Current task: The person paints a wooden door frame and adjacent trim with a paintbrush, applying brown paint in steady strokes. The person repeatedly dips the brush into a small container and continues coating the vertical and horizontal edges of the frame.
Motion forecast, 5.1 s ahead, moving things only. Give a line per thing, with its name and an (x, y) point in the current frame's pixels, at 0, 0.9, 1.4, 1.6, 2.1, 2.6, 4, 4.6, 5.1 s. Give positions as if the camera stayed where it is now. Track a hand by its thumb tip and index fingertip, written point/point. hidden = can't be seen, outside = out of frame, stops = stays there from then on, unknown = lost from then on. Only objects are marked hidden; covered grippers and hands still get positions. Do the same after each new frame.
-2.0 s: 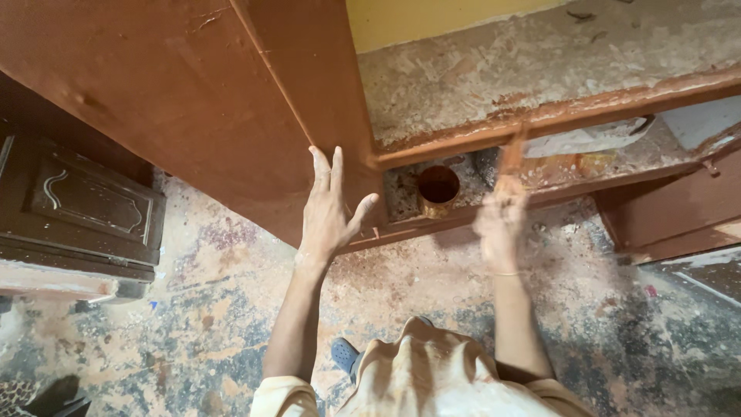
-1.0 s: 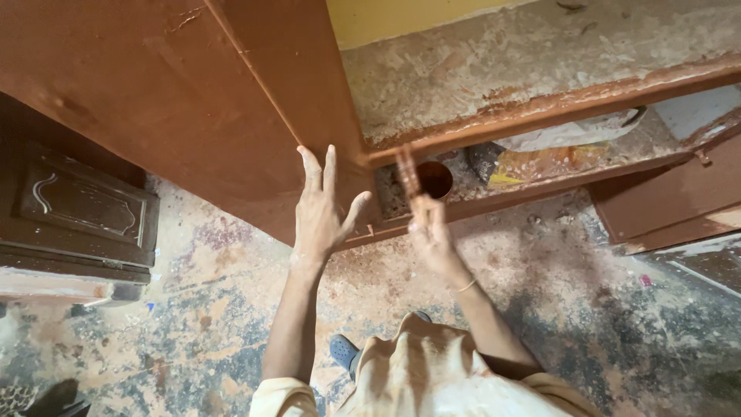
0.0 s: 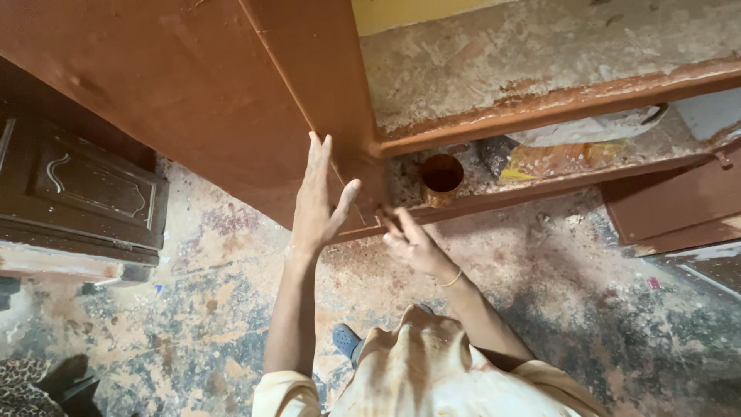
wide paintbrush coated in brown paint: (389, 222) (320, 227) (479, 169) (365, 177) (343, 175) (351, 164) (365, 225) (344, 172) (317, 142)
left hand: (358, 182)/(324, 137) (289, 188)/(269, 160) (300, 180)/(287, 150) (289, 181)/(277, 152) (276, 180)/(270, 151) (286, 178)/(283, 150) (287, 178)/(285, 150) (266, 177)/(269, 150) (270, 183)/(277, 156)
right hand: (387, 237)/(378, 216) (332, 250)/(322, 224) (450, 203)/(464, 189) (354, 219)/(359, 199) (353, 222)/(348, 191) (361, 220)/(354, 187) (371, 249)/(364, 220) (345, 219)/(347, 186) (331, 204)/(323, 165)

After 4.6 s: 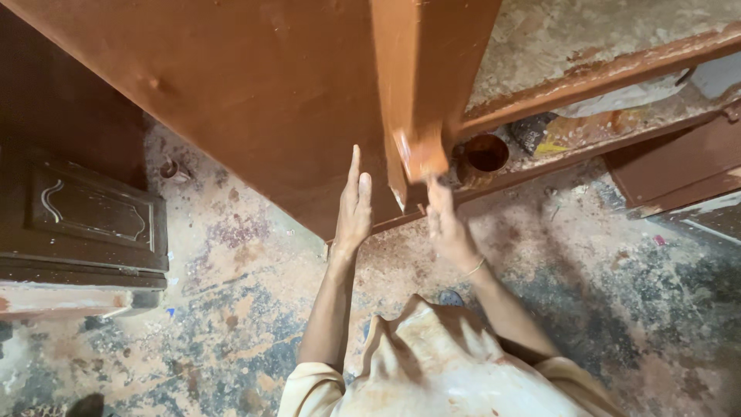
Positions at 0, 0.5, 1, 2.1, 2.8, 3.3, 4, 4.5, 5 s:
wide paintbrush coated in brown paint: (426, 162) (437, 129) (433, 206) (626, 127) (558, 137) (504, 160) (584, 133) (589, 132) (481, 171)
left hand: (365, 173)/(353, 146) (365, 179)/(358, 153) (362, 176)/(350, 150) (414, 166)/(398, 143) (415, 169)/(394, 146) (417, 167)/(398, 145) stops
right hand: (429, 209)/(432, 176) (451, 191)/(449, 151) (444, 243)/(437, 214) (619, 163)/(619, 151) (567, 171)/(565, 159) (516, 194)/(514, 177) (575, 163)/(577, 155) (591, 168)/(590, 154) (499, 210)/(498, 188)

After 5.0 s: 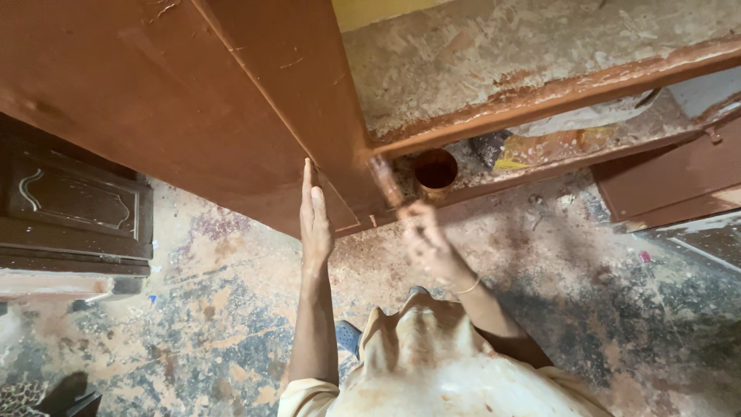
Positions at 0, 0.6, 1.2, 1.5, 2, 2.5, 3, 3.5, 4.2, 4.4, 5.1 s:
wide paintbrush coated in brown paint: (391, 189) (475, 156) (334, 193) (294, 200) (356, 216) (299, 153) (344, 197) (354, 76) (387, 183) (376, 195) (365, 220)
left hand: (315, 186)/(306, 160) (312, 190)/(306, 165) (247, 198)/(244, 172) (219, 200)/(219, 171) (252, 198)/(251, 168) (258, 195)/(256, 167) (264, 196)/(262, 168) (282, 189)/(280, 160) (285, 189)/(283, 161) (286, 190)/(285, 163) (298, 197)/(298, 171)
right hand: (409, 228)/(407, 207) (466, 191)/(471, 179) (329, 236)/(335, 213) (323, 246)/(318, 216) (360, 250)/(359, 224) (332, 214)/(314, 168) (361, 245)/(350, 210) (400, 159)/(386, 100) (399, 238)/(398, 203) (386, 239)/(388, 212) (374, 248)/(372, 224)

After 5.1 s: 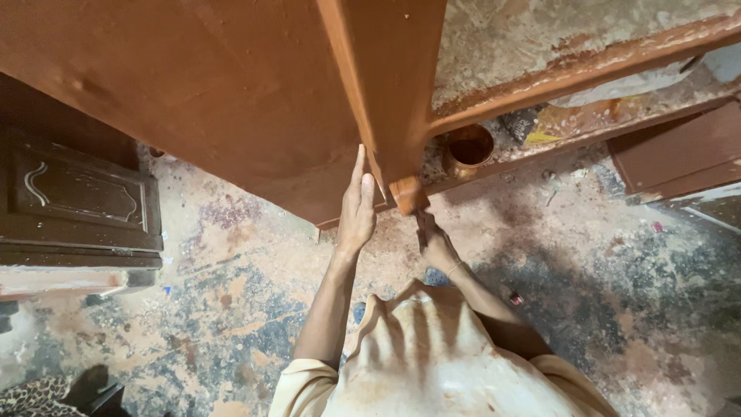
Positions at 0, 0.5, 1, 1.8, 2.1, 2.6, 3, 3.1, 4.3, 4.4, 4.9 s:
wide paintbrush coated in brown paint: (411, 199) (411, 175) (421, 173) (420, 167) (421, 216) (430, 153) (430, 169) (438, 142) (406, 192) (418, 186) (432, 136)
right hand: (421, 228)/(420, 203) (422, 222)/(424, 189) (433, 223)/(437, 198) (431, 220)/(435, 196) (421, 235)/(420, 212) (436, 205)/(436, 177) (440, 215)/(440, 186) (455, 208)/(459, 181) (418, 228)/(414, 199) (428, 228)/(420, 198) (443, 191)/(441, 156)

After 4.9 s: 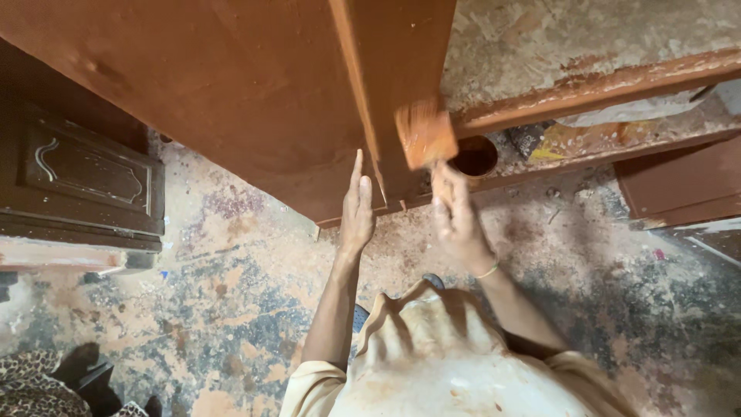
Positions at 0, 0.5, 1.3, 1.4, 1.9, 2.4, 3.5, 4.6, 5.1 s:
wide paintbrush coated in brown paint: (430, 144) (512, 162) (577, 141) (498, 155) (494, 162) (359, 185) (404, 181) outside (583, 152)
left hand: (364, 176)/(358, 151) (377, 180)/(369, 155) (379, 171)/(367, 148) (381, 173)/(369, 150) (349, 175)/(341, 151) (304, 183)/(300, 156) (330, 179)/(326, 153) (534, 152)/(509, 109) (531, 142)/(513, 107)
right hand: (437, 198)/(437, 164) (495, 207)/(507, 185) (564, 174)/(569, 165) (492, 189)/(498, 175) (492, 210)/(495, 189) (373, 232)/(374, 207) (423, 226)/(423, 199) (739, 167)/(732, 158) (589, 205)/(596, 184)

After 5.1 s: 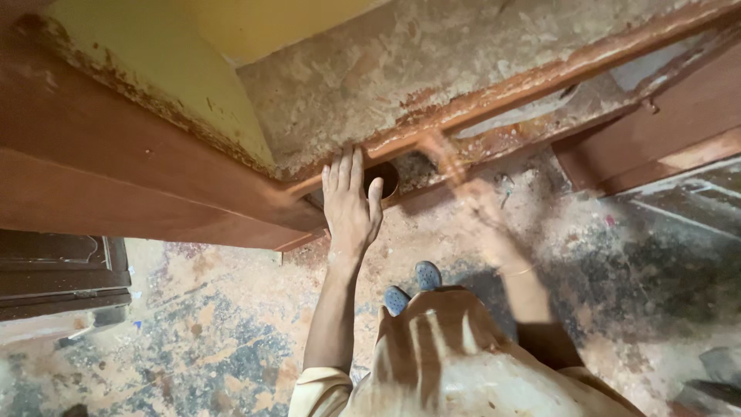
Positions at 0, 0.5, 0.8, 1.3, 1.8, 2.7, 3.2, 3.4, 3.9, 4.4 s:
wide paintbrush coated in brown paint: (450, 166) (436, 177) (570, 113) (606, 94) (725, 42) outside (581, 116) (728, 68) (511, 128) (617, 103)
left hand: (378, 178)/(355, 147) (372, 173)/(354, 149) (440, 150)/(413, 121) (489, 120)/(468, 97) (480, 120)/(461, 99) (484, 119)/(464, 96) (481, 121)/(459, 98) (481, 120)/(457, 96) (480, 122)/(453, 94) (348, 122)/(332, 102)
right hand: (466, 215)/(468, 193) (450, 214)/(451, 189) (578, 155)/(584, 129) (608, 143)/(613, 121) (733, 84)/(729, 77) (726, 83)/outside (608, 157)/(599, 139) (713, 108)/(723, 96) (520, 170)/(515, 150) (622, 145)/(615, 126)

